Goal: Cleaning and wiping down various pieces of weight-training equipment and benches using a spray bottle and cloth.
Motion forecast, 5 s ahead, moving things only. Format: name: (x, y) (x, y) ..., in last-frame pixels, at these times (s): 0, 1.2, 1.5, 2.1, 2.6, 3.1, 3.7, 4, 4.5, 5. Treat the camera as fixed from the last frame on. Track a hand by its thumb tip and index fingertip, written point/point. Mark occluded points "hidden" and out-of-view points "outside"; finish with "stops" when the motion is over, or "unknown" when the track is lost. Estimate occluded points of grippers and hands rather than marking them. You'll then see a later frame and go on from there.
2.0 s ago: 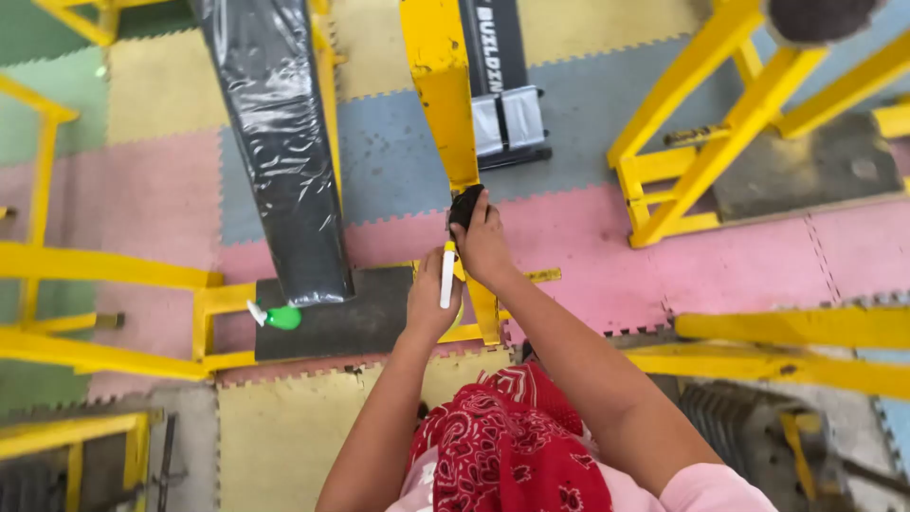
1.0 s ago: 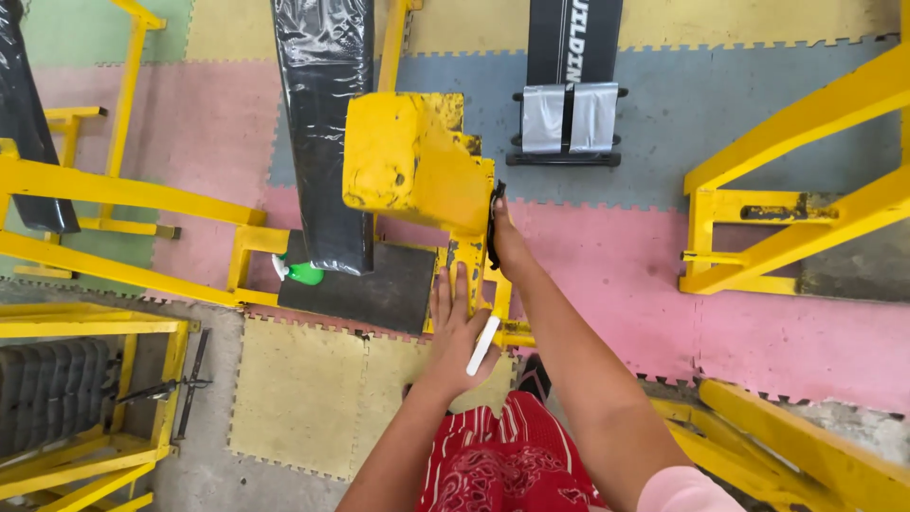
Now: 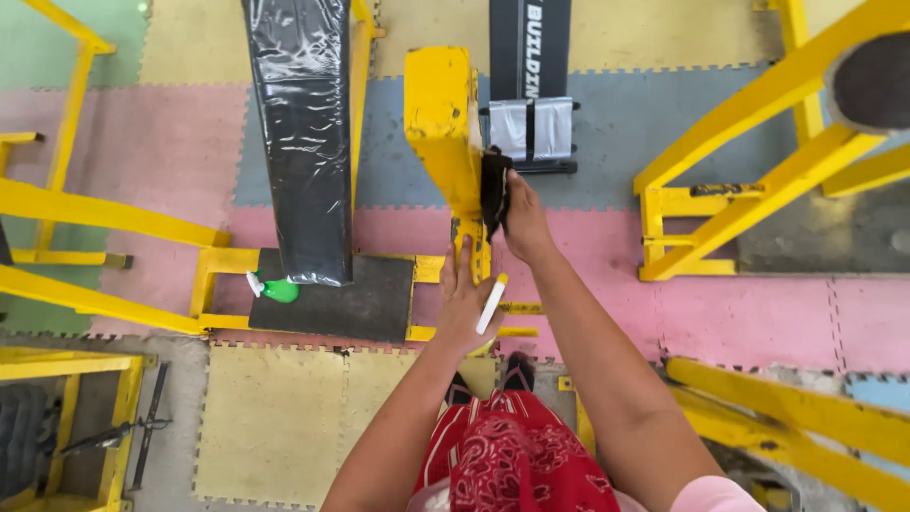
black cleaning cloth: (495, 188) (522, 260) (522, 152) (512, 165) (479, 187) (471, 231) (484, 251) (521, 211) (580, 227) (644, 204)
yellow spray bottle with white trigger head: (489, 310) (484, 305) (527, 253) (535, 238) (516, 227) (512, 232) (521, 238) (523, 248) (567, 267) (621, 229)
left hand: (495, 309)/(500, 278) (492, 302)/(485, 263) (533, 247)/(524, 225) (538, 227)/(521, 215) (519, 227)/(499, 207) (515, 229)/(504, 218) (523, 235)/(514, 217) (529, 242)/(516, 225) (575, 266)/(576, 241) (628, 227)/(635, 194)
right hand: (514, 175)/(493, 177) (545, 251)/(523, 239) (532, 144)/(513, 137) (525, 157)/(516, 167) (484, 175)/(466, 185) (470, 222)/(464, 230) (483, 241)/(473, 246) (528, 197)/(512, 206) (590, 236)/(581, 236) (663, 202)/(646, 203)

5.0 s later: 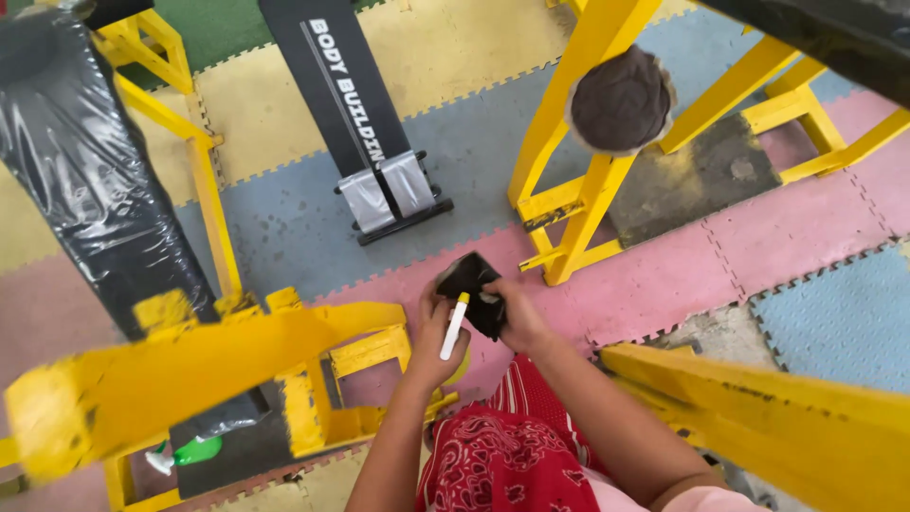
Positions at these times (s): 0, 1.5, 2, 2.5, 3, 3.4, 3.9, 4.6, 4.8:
black cleaning cloth: (475, 290) outside outside outside outside outside outside outside outside
yellow spray bottle with white trigger head: (454, 334) (566, 78) outside outside outside outside outside outside outside
left hand: (460, 330)/(454, 295) (578, 67)/(591, 41) outside outside outside outside outside outside outside
right hand: (489, 283)/(477, 287) outside outside outside outside outside unknown

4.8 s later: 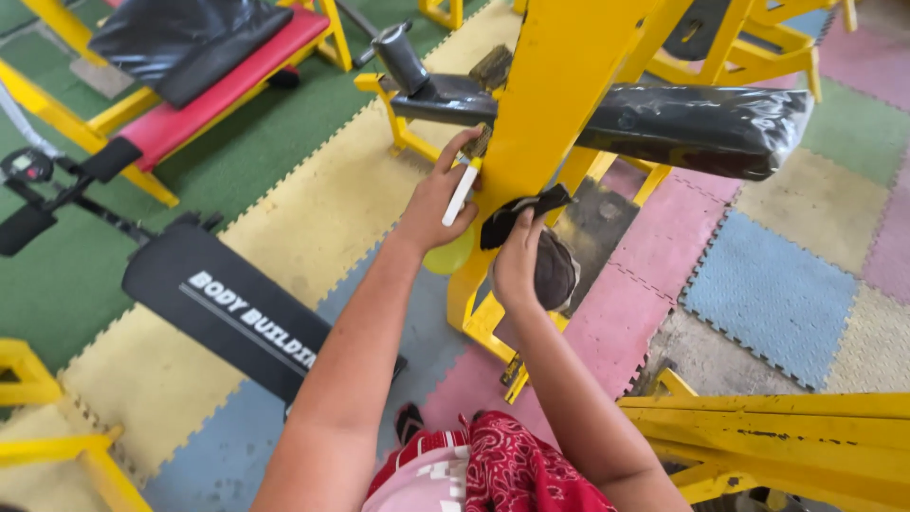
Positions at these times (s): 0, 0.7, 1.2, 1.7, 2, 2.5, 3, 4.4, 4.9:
black cleaning cloth: (522, 215) (526, 173) (533, 164) (506, 78) (519, 60) (454, 131) (466, 122) (472, 172) (448, 245)
yellow spray bottle with white trigger head: (456, 213) (448, 213) (422, 204) (416, 201) (419, 203) (409, 209) (391, 176) (435, 144) (440, 167)
left hand: (470, 207)/(473, 187) (460, 211)/(462, 193) (433, 207)/(438, 191) (427, 202)/(434, 185) (428, 203)/(436, 185) (425, 202)/(441, 175) (405, 176)/(420, 156) (433, 150)/(444, 157) (437, 176)/(450, 183)
right hand: (530, 211)/(538, 196) (507, 205)/(512, 173) (506, 183)/(513, 148) (456, 71)/(466, 56) (476, 58)/(475, 50) (429, 153)/(423, 117) (442, 118)/(447, 116) (452, 161)/(492, 184) (460, 257)/(467, 247)

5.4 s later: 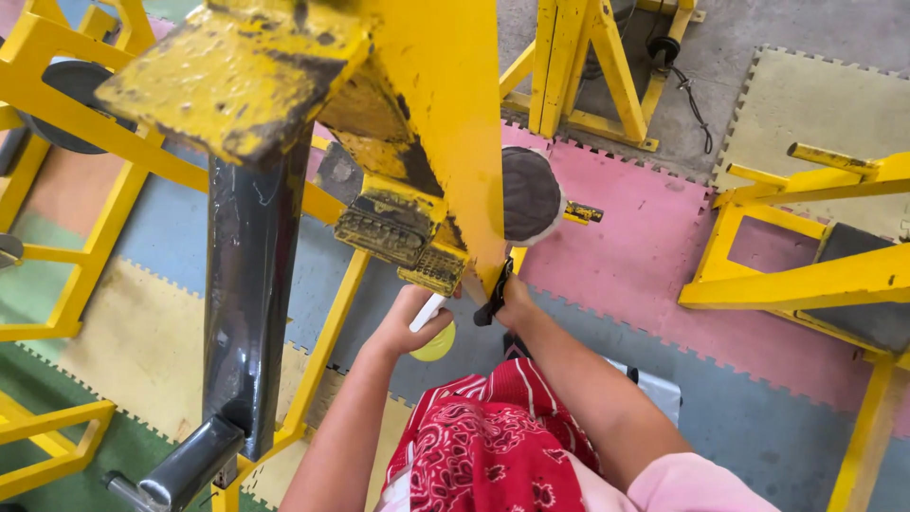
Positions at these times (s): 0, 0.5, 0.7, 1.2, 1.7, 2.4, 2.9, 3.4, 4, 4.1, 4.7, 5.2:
black cleaning cloth: (493, 294) (483, 289) (488, 288) (398, 315) (406, 256) (480, 279) (504, 282) (473, 274) (412, 288) (433, 283) (455, 256) (510, 257)
yellow spray bottle with white trigger head: (429, 321) (416, 304) (399, 304) (322, 298) (286, 315) (334, 301) (359, 283) (360, 289) (385, 291) (395, 284) (403, 268) (427, 264)
left hand: (448, 316)/(454, 295) (432, 307)/(444, 287) (409, 312)/(437, 276) (334, 301)/(350, 285) (299, 317)/(312, 298) (339, 307)/(351, 285) (365, 289)/(374, 267) (366, 292)/(371, 273) (390, 290)/(394, 281) (397, 286)/(400, 275) (406, 272)/(409, 255) (429, 268)/(427, 244)
right hand: (497, 264)/(480, 263) (498, 278)/(491, 267) (497, 274)/(491, 261) (413, 312)/(413, 295) (382, 261)/(372, 218) (467, 296)/(468, 269) (484, 299)/(490, 286) (456, 290)/(466, 280) (421, 289)/(418, 279) (439, 284)/(438, 275) (442, 265)/(449, 249) (503, 249)/(519, 247)

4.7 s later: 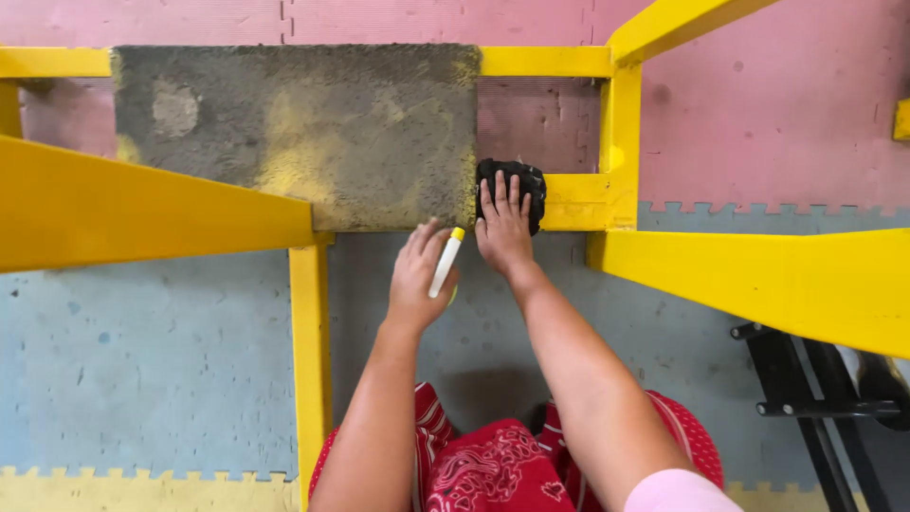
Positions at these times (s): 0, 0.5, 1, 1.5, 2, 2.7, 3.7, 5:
black cleaning cloth: (510, 193) (602, 157) (542, 63) (577, 64) (660, 73) (755, 40) (533, 201) (537, 405)
yellow spray bottle with white trigger head: (445, 266) (461, 231) (468, 233) (470, 235) (481, 226) (496, 238) (503, 233) outside
left hand: (454, 271)/(448, 230) (466, 237)/(443, 191) (473, 238)/(448, 192) (475, 238)/(454, 195) (488, 234)/(464, 193) (501, 242)/(469, 202) (512, 238)/(476, 198) outside/(497, 457)
right hand: (489, 221)/(493, 184) (579, 147)/(614, 132) (521, 75)/(529, 31) (568, 80)/(571, 42) (665, 80)/(686, 58) (714, 26)/(770, 27) (532, 221)/(526, 189) (539, 404)/(516, 391)

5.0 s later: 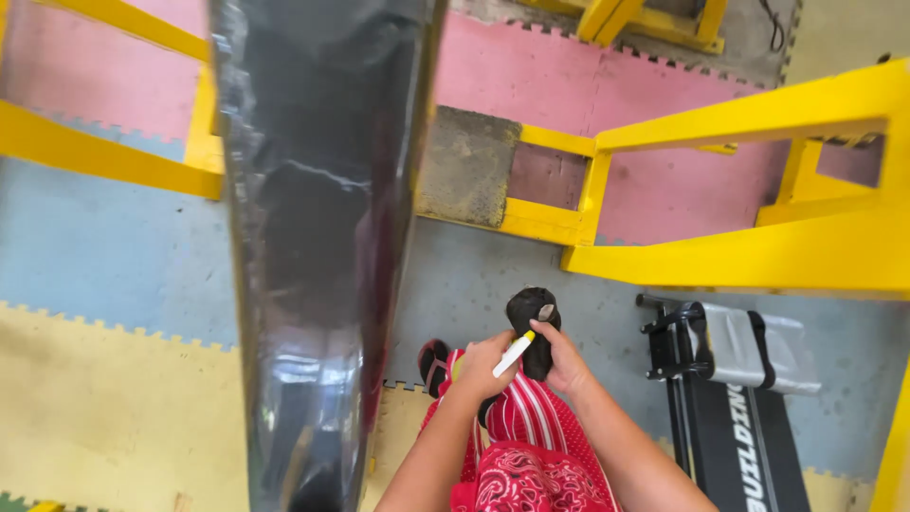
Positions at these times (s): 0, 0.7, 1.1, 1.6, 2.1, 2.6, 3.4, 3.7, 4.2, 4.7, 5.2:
black cleaning cloth: (533, 324) (452, 404) (363, 459) (316, 174) outside outside outside (271, 181) (368, 329) outside outside
yellow spray bottle with white trigger head: (508, 357) (342, 489) outside (227, 389) (225, 120) (221, 101) (256, 283) (234, 436) outside (220, 392) (226, 183)
left hand: (515, 359)/(515, 336) (364, 491)/(370, 450) outside/(290, 500) (242, 376)/(217, 323) (229, 103)/(197, 24) (225, 82)/(188, 12) (256, 268)/(220, 226) (227, 397)/(198, 371) outside/(198, 497) (230, 344)/(209, 314) (237, 135)/(212, 102)
right hand: (535, 321)/(523, 318) (495, 383)/(437, 365) (404, 452)/(344, 425) (331, 222)/(313, 170) outside outside outside (252, 221)/(241, 182) (341, 358)/(298, 331) (366, 7)/outside outside

